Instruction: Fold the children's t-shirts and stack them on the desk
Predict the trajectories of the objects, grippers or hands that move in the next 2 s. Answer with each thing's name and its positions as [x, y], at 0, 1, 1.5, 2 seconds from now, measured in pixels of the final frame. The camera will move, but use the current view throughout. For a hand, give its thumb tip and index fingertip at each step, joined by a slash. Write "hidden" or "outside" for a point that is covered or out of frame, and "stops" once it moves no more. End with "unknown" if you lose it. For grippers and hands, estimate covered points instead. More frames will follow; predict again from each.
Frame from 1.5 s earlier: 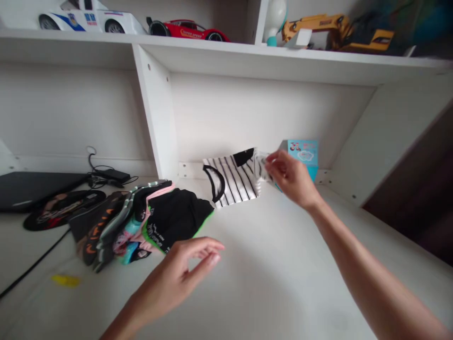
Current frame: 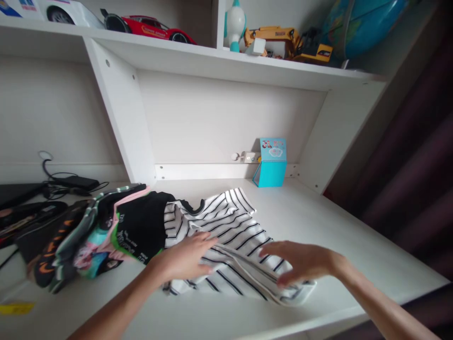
white t-shirt with black stripes: [230, 244] [309, 179] [253, 184] [245, 239]
left hand: [214, 270]/[223, 244] [135, 117]/[127, 106] [180, 108]/[174, 111] [201, 266]/[209, 257]

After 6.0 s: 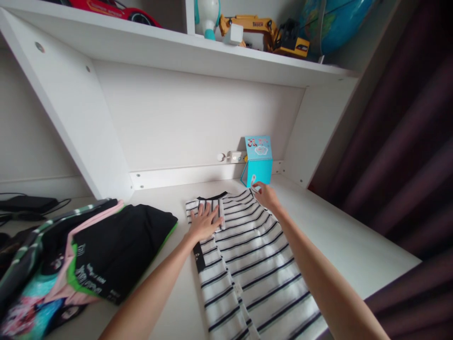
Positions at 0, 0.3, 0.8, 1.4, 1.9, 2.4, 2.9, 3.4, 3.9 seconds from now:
white t-shirt with black stripes: [251, 264] [244, 274] [247, 273] [243, 275] [236, 270] [236, 269] [237, 268] [230, 261] [227, 256]
left hand: [222, 218]/[218, 206] [209, 207]/[206, 197] [220, 201]/[219, 198] [213, 209]/[213, 205] [213, 205]/[212, 207] [208, 206]/[206, 204] [229, 218]/[222, 206] stops
right hand: [252, 191]/[253, 188] [232, 230]/[228, 211] [312, 299]/[288, 279] [271, 269]/[258, 251] unknown

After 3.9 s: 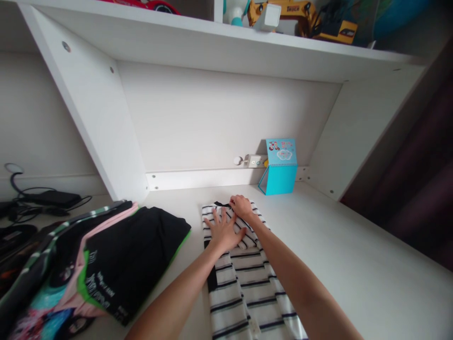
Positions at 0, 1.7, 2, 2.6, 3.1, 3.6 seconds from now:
white t-shirt with black stripes: [244, 274] outside [260, 280] [250, 272] [268, 215] [274, 295]
right hand: [230, 202]/[232, 199] outside [274, 225]/[275, 226] [259, 220]/[260, 217] [308, 208]/[312, 200] [293, 284]/[272, 265]

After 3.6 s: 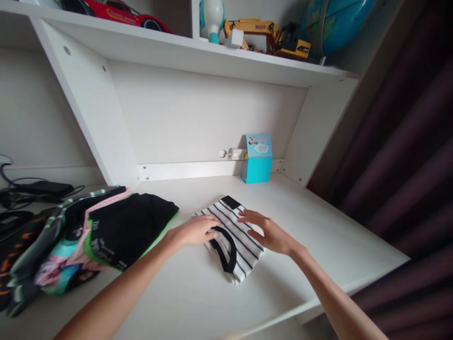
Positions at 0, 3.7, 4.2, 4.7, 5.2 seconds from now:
white t-shirt with black stripes: [232, 238] [326, 222] stops
black t-shirt with white print: [129, 225] [248, 217] [256, 225] [227, 227] [202, 278]
left hand: [214, 233]/[221, 227] [226, 290]/[228, 304] [237, 266]/[233, 228] outside/[280, 304] outside/[186, 290]
right hand: [249, 235]/[237, 226] [241, 234]/[247, 235] [281, 241]/[286, 236] [200, 266]/[186, 236] outside/[233, 309]

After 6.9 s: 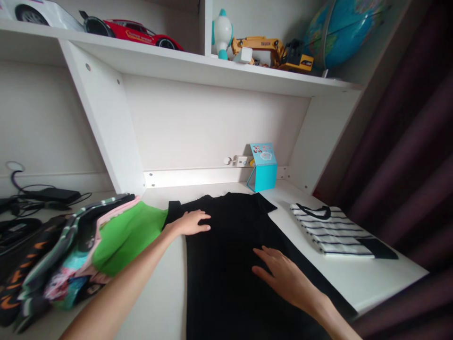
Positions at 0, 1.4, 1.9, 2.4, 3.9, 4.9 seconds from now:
black t-shirt with white print: [237, 264] [249, 256] [255, 258] [256, 262] [254, 263] [256, 248]
left hand: [209, 228]/[211, 216] [187, 185]/[186, 185] [216, 185]/[216, 187] [214, 212]/[212, 204] unknown

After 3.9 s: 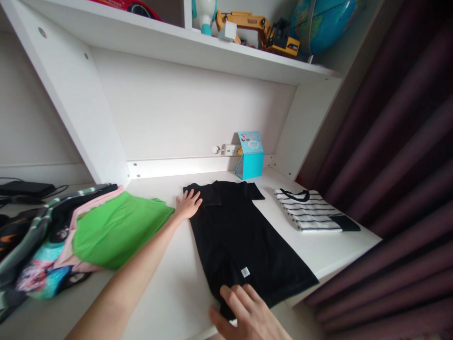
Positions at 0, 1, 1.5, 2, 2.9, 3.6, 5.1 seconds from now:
black t-shirt with white print: [237, 241] [240, 229] [234, 247] [232, 242] [225, 248] [221, 246] [218, 242]
right hand: [223, 311]/[217, 311] [262, 272]/[251, 268] [263, 219]/[259, 213] [246, 181]/[247, 182] [260, 247]/[262, 244] [259, 301]/[246, 287] [240, 265]/[234, 239]

